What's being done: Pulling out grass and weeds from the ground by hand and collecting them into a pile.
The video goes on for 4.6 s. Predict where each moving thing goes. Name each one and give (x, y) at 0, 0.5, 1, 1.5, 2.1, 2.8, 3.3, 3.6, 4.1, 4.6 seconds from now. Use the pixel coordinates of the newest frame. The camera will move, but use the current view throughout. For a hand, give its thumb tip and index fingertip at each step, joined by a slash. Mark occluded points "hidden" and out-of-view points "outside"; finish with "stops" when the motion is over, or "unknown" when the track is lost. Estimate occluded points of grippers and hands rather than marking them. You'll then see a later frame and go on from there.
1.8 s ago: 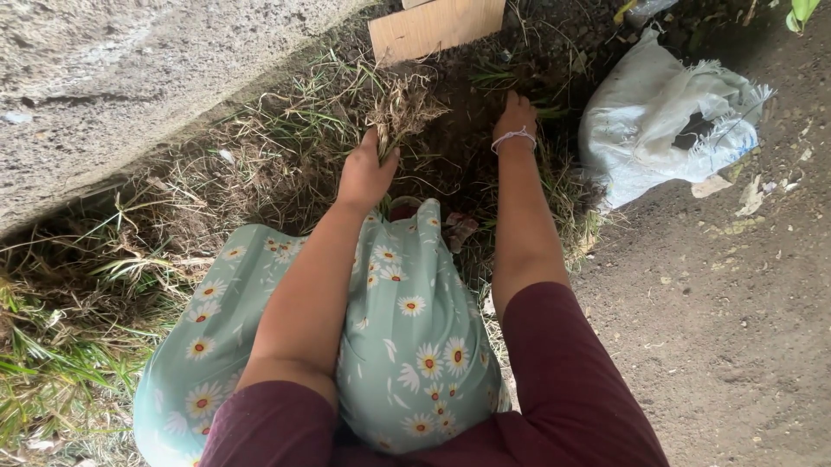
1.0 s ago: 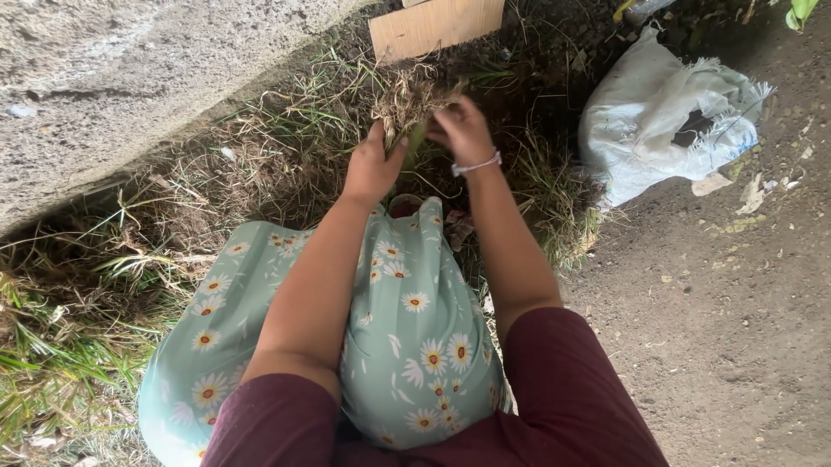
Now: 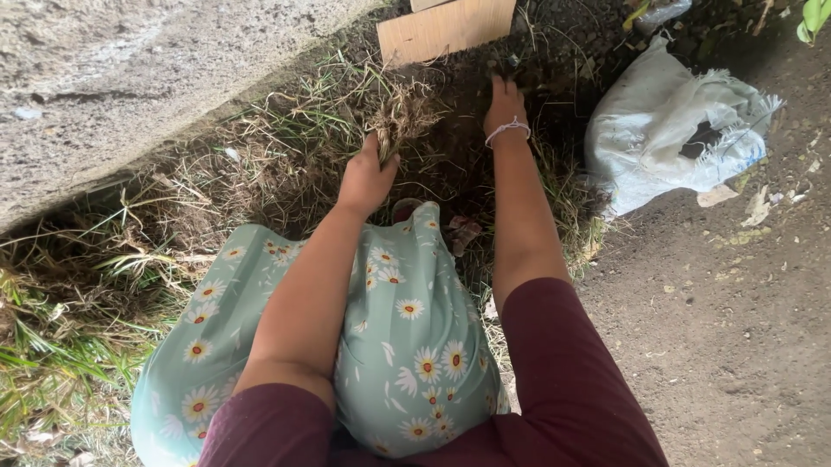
bundle of weeds with soil-covered roots: (400, 117) (379, 120) (353, 119) (270, 123) (224, 150) (239, 161) (217, 162) (218, 164) (224, 163) (230, 158)
tuft of green grass: hidden hidden hidden hidden (372, 114) (378, 123) (344, 103) (334, 101) (312, 119) (326, 139)
left hand: (395, 158)/(375, 133) (385, 155)/(364, 134) (375, 147)/(355, 148) (291, 168)/(269, 153) (209, 200)/(212, 185) (245, 216)/(233, 194) (219, 209)/(216, 201) (220, 214)/(217, 206) (226, 214)/(225, 205) (233, 209)/(222, 184)
right hand: (499, 114)/(495, 75) (449, 121)/(448, 116) (370, 185)/(362, 180) (369, 190)/(346, 159) (401, 128)/(399, 118) (391, 139)/(389, 127) (355, 111)/(354, 97) (339, 109)/(342, 97) (314, 140)/(307, 114) (350, 148)/(348, 136)

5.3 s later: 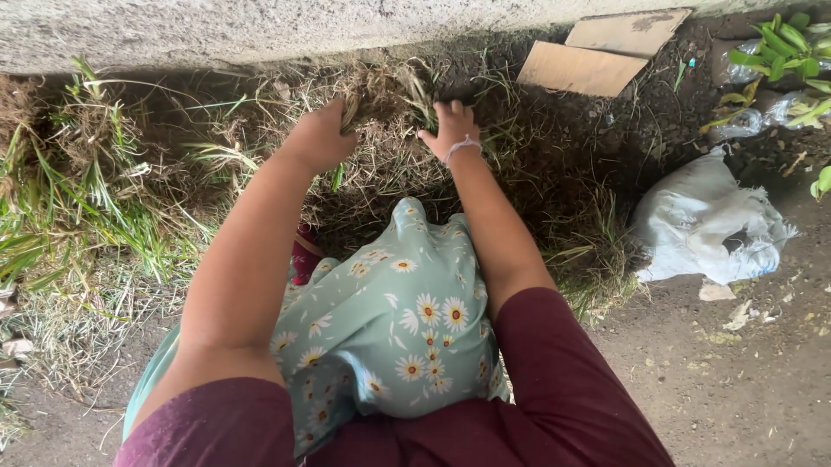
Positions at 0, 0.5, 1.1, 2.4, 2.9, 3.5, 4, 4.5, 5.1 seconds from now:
bundle of weeds with soil-covered roots: (369, 96) (388, 96) (405, 89) (261, 113) (120, 134) (58, 138) (87, 135) (63, 161) hidden
tuft of green grass: (423, 101) (442, 120) (424, 143) hidden hidden hidden hidden hidden hidden
left hand: (351, 140)/(348, 124) (374, 146)/(367, 119) (382, 128)/(381, 114) (279, 162)/(241, 115) (165, 174)/(117, 149) (78, 172)/outside (124, 184)/(86, 140) (112, 182)/(70, 131) (256, 183)/(249, 146)
right hand: (422, 133)/(436, 109) (445, 144)/(456, 126) (431, 124)/(432, 108) (292, 138)/(286, 138) (231, 191)/(215, 134) (283, 180)/(272, 152) (338, 146)/(326, 121) (430, 148)/(421, 128) (452, 191)/(445, 164)

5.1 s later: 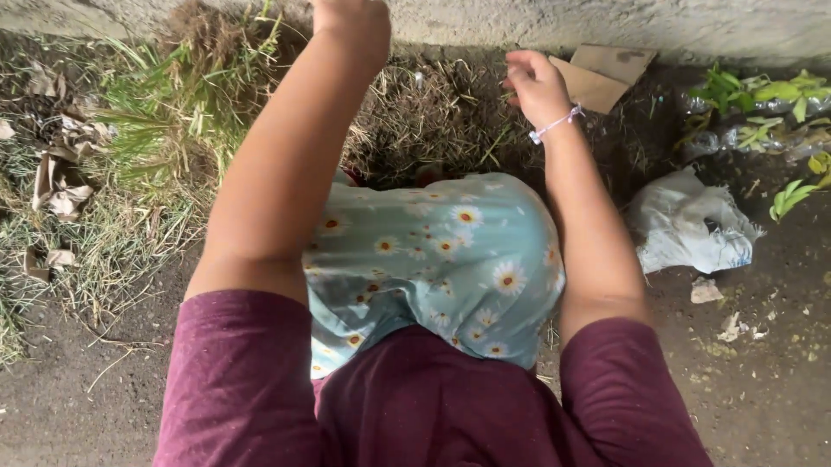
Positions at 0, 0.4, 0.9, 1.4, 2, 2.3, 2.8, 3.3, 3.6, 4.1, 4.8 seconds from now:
clump of dry grass: hidden hidden hidden hidden (446, 94) (480, 109) (472, 105) (466, 98) (472, 96) (466, 103) (474, 99)
left hand: (374, 50)/(372, 29) (415, 82)/(412, 71) (401, 111)/(394, 97) (377, 122)/(371, 115) (383, 127)/(379, 121) (384, 126)/(380, 121) (391, 126)/(387, 121) (394, 126)/(390, 121) (391, 123)/(389, 119) (390, 126)/(388, 120) (399, 131)/(396, 125)
right hand: (511, 71)/(505, 58) (520, 130)/(511, 124) (478, 152)/(479, 139) (428, 134)/(425, 104) (445, 131)/(435, 109) (478, 116)/(482, 108) (457, 124)/(480, 96) (465, 104)/(473, 97) (480, 91)/(485, 86) (450, 111)/(475, 82) (474, 97)/(488, 89)

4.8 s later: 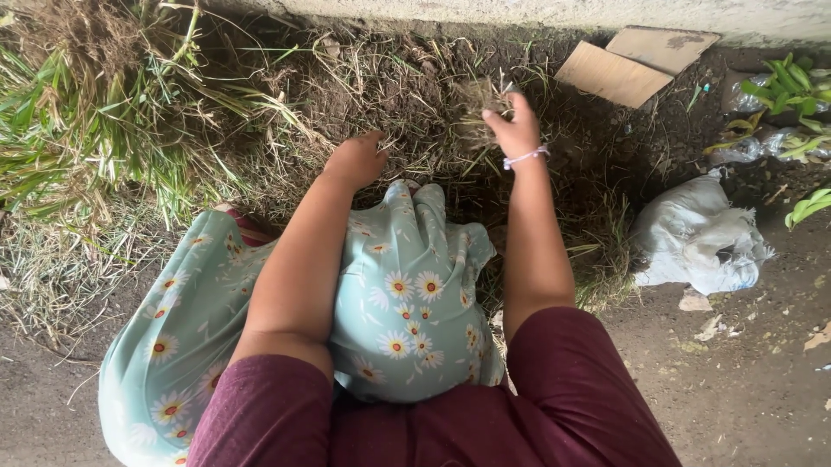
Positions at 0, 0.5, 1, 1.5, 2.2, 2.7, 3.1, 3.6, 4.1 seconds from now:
clump of dry grass: (483, 110) (521, 107) (488, 140) (474, 130) (427, 95) (359, 89) (282, 87) (105, 46) hidden
left hand: (386, 153)/(383, 137) (390, 151)/(386, 136) (393, 149)/(388, 136) (399, 151)/(393, 135) (421, 135)/(410, 91) (371, 122)/(347, 90) (282, 110)/(260, 80) (140, 65)/(38, 24) (201, 106)/(161, 69)
right hand: (484, 112)/(502, 96) (522, 107)/(535, 101) (475, 154)/(497, 144) (464, 141)/(477, 133) (428, 133)/(423, 92) (376, 120)/(379, 75) (330, 125)/(327, 93) (333, 133)/(329, 112) (335, 130)/(331, 112)

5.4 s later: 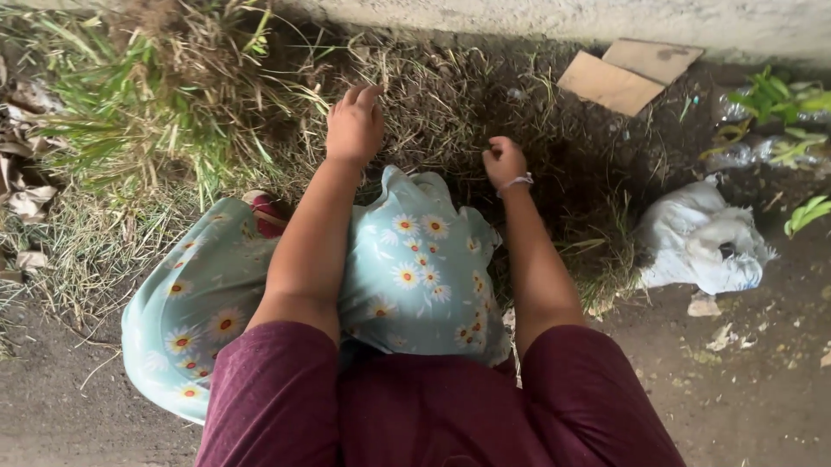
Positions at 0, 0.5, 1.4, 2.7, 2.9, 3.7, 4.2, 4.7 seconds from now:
small handful of grass bits and soil: hidden hidden (499, 129) (541, 132) (541, 140) (533, 140) (521, 150) (495, 141)
left hand: (375, 107)/(381, 89) (403, 110)/(407, 99) (410, 108)/(412, 100) (414, 111)/(417, 103) stops
right hand: (484, 150)/(490, 140) (441, 170)/(432, 154) (508, 136)/(504, 128) (533, 138)/(533, 130) (541, 142)/(544, 134) (529, 135)/(531, 130) (519, 151)/(519, 147) (477, 158)/(491, 132)

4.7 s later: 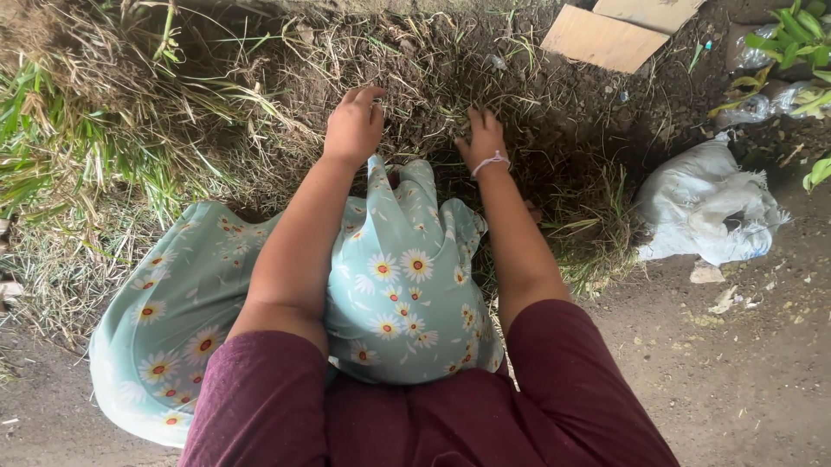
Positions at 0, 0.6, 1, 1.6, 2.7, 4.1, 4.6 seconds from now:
small handful of grass bits and soil: (475, 119) (490, 119) (505, 115) (485, 134) (462, 106) (373, 83) (287, 86)
left hand: (375, 105)/(382, 94) (375, 105)/(382, 93) (376, 104)/(382, 94) (376, 104)/(384, 92) (370, 112)/(376, 99) (357, 87)/(359, 65) (319, 91)/(296, 78)
right hand: (456, 140)/(469, 108) (488, 122)/(490, 107) (500, 115)/(497, 102) (478, 140)/(481, 136) (455, 133)/(455, 114) (368, 73)/(354, 57) (252, 73)/(260, 99)

